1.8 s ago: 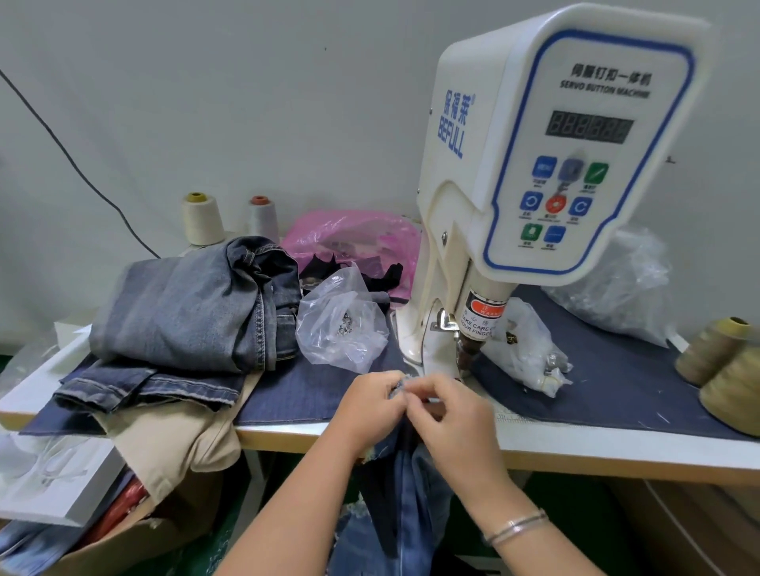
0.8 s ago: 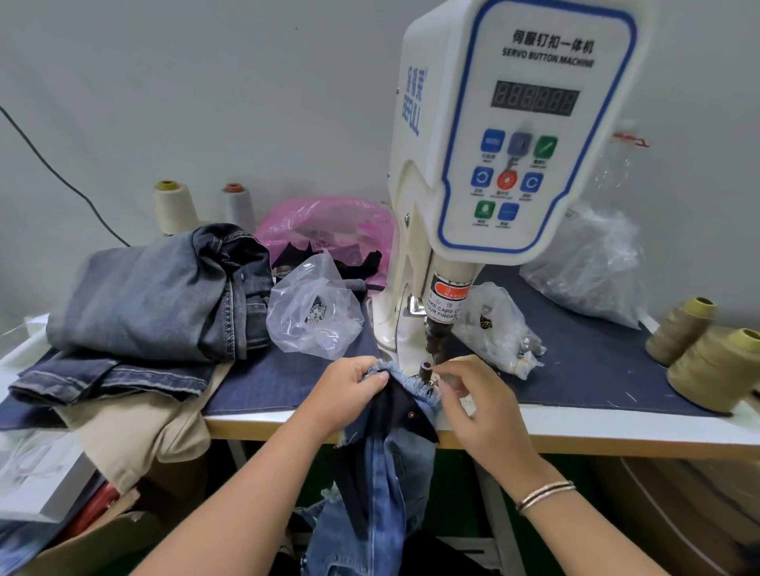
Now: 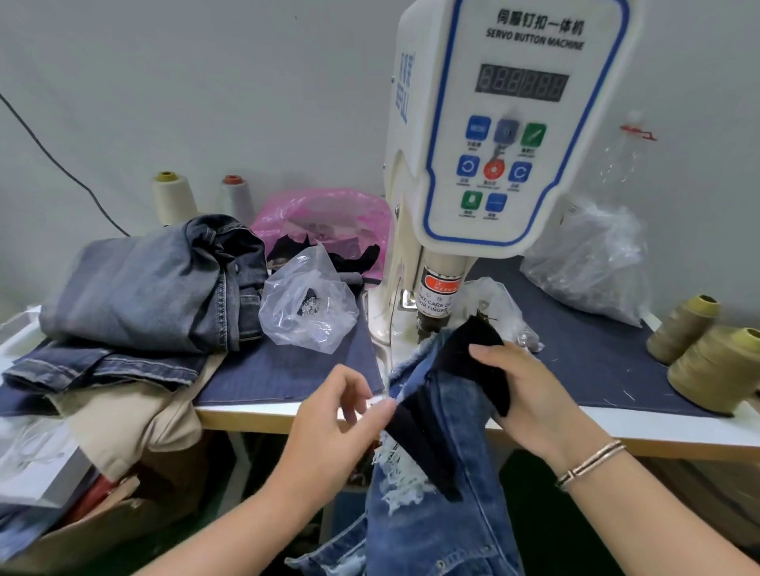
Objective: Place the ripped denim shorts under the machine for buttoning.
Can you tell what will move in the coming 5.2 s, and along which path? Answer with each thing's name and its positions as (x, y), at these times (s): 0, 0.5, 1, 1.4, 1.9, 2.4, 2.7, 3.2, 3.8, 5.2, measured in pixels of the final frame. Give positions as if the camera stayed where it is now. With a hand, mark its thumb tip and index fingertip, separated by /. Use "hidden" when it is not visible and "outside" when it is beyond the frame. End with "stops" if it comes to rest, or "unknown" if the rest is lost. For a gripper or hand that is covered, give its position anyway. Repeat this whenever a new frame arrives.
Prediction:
ripped denim shorts: (433, 475) (448, 475) (461, 484) (439, 488) (446, 487) (431, 484) (442, 492) (429, 481) (416, 461) (420, 457)
left hand: (391, 405)/(371, 399) (407, 397)/(413, 395) (422, 418)/(408, 426) (437, 384)/(427, 385) (419, 407)/(416, 425) (413, 379)/(417, 396) (459, 379)/(430, 398) (403, 395)/(417, 397) (406, 358)/(414, 361) (400, 354)/(399, 343)
right hand: (468, 355)/(445, 348) (515, 376)/(465, 350) (522, 378)/(468, 354) (472, 363)/(456, 369) (458, 388)/(457, 388) (453, 393)/(454, 416) (438, 411)/(493, 405) (437, 390)/(438, 396) (441, 347)/(424, 357) (442, 353)/(449, 348)

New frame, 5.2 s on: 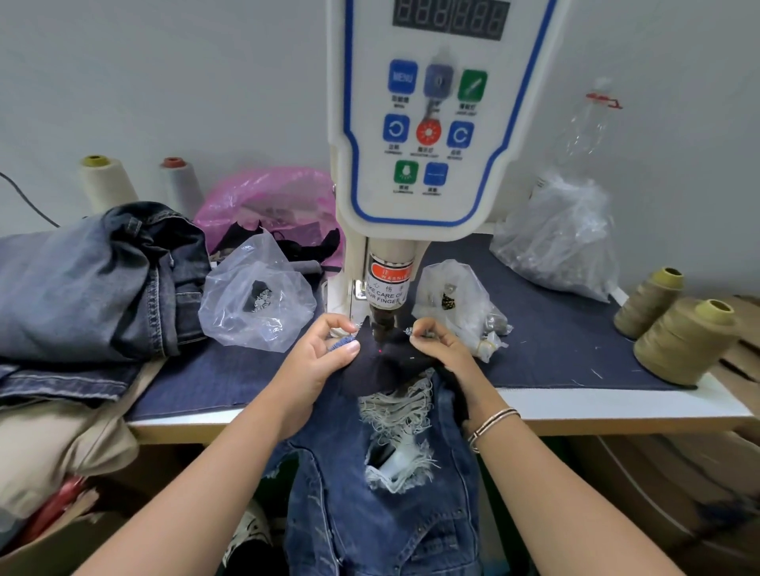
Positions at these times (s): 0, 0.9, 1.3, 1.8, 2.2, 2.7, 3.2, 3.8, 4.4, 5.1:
ripped denim shorts: (382, 457) (379, 453) (400, 486) (215, 525) (89, 493) (115, 444) (77, 401) (49, 327) outside outside
left hand: (357, 349)/(355, 336) (355, 355)/(345, 346) (354, 368)/(359, 356) outside/(259, 386) (33, 319)/(50, 321) (0, 130)/(48, 124) outside outside outside outside
right hand: (405, 343)/(410, 339) (405, 341)/(403, 336) (367, 371)/(362, 395) (215, 193)/(199, 227) (192, 250)/(260, 204) (149, 173)/(116, 191) (57, 46)/outside (364, 377)/(377, 370) (90, 22)/(142, 57) (2, 109)/(41, 89)

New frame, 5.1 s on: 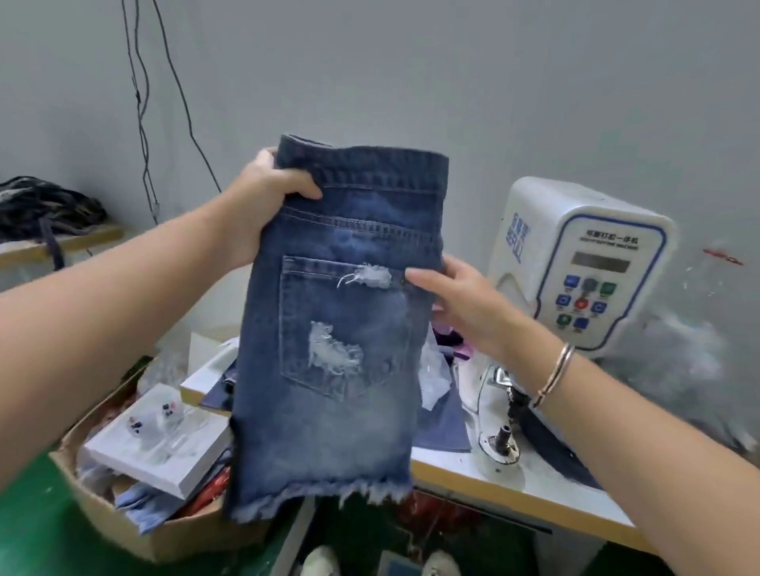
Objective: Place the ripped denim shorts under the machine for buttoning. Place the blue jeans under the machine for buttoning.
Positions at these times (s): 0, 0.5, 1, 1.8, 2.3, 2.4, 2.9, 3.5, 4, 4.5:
ripped denim shorts: (338, 327) (310, 362) (295, 347) stops
small metal rivet tack: hidden hidden hidden hidden hidden (410, 380) (460, 416) (503, 420) (501, 423) (502, 430)
left hand: (318, 194)/(312, 163) (331, 289)/(326, 268) (365, 349)/(382, 322) (415, 434)/(415, 421) (415, 435)/(413, 426) (414, 436)/(411, 429) (412, 430)/(410, 428) stops
right hand: (399, 274)/(397, 259) (322, 312)/(337, 281) (360, 382)/(364, 345) (417, 385)/(414, 384) (413, 376)/(412, 380) (414, 366)/(412, 371) (458, 417)/(461, 409) (501, 420)/(504, 423) (501, 423)/(502, 424) (572, 399)/(565, 410)

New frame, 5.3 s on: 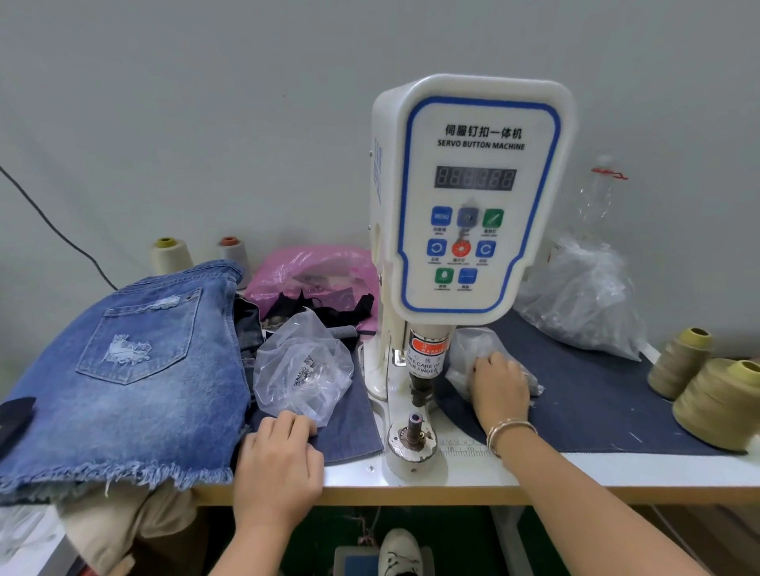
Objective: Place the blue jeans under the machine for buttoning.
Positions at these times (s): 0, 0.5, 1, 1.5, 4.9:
small brass rivet cap: hidden hidden (439, 391) (422, 406) hidden
left hand: (307, 449)/(309, 446) (308, 449)/(308, 447) (307, 450)/(305, 447) (308, 449)/(307, 448) (337, 501)/(345, 502)
right hand: (485, 371)/(480, 363) (484, 361)/(479, 357) (443, 396)/(445, 391) (414, 412)/(417, 420) unknown

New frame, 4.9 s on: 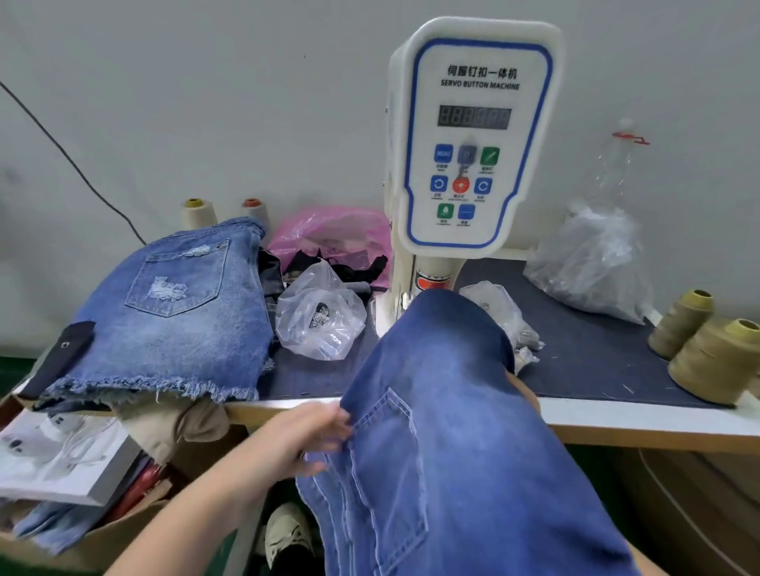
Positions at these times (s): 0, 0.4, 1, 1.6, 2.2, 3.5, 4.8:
blue jeans with white stitching: (463, 457) (456, 446) (446, 432) (371, 418) (355, 429) (400, 441) (425, 418)

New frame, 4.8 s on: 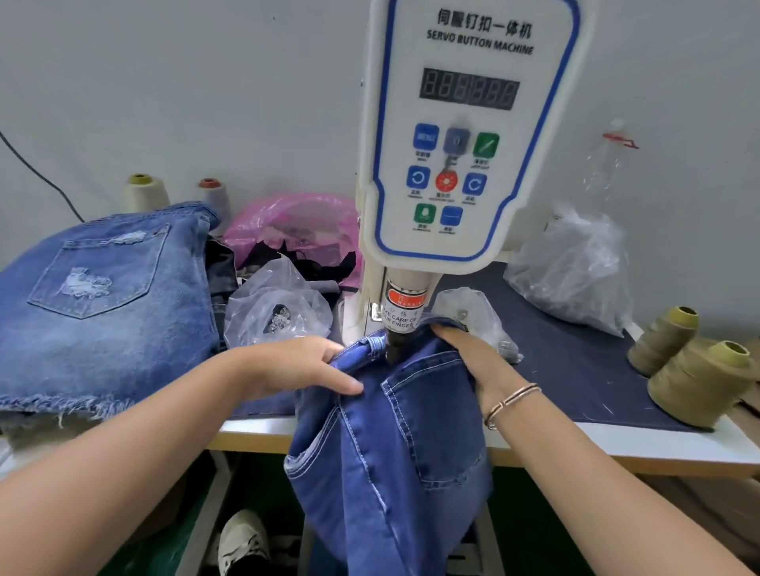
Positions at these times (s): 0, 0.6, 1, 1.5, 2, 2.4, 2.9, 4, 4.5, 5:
blue jeans with white stitching: (392, 445) (389, 441) (391, 446) (392, 450) (392, 450) (389, 452) (346, 465) (341, 473) stops
small brass rivet cap: hidden hidden hidden hidden hidden (382, 380) (338, 425) (335, 443) stops
left hand: (361, 390)/(360, 388) (351, 363)/(364, 339) (354, 362)/(365, 338) (355, 348)/(362, 341) (354, 346)/(363, 340) (356, 348)/(367, 338) (329, 371)/(342, 370) (324, 392)/(313, 395) stops
right hand: (426, 325)/(415, 336) (433, 361)/(419, 346) (441, 358)/(421, 335) (448, 358)/(426, 341) (446, 357)/(425, 338) (439, 348)/(422, 335) (475, 322)/(463, 328) (465, 321)/(464, 332) (407, 357)/(409, 363) (397, 360)/(396, 369)

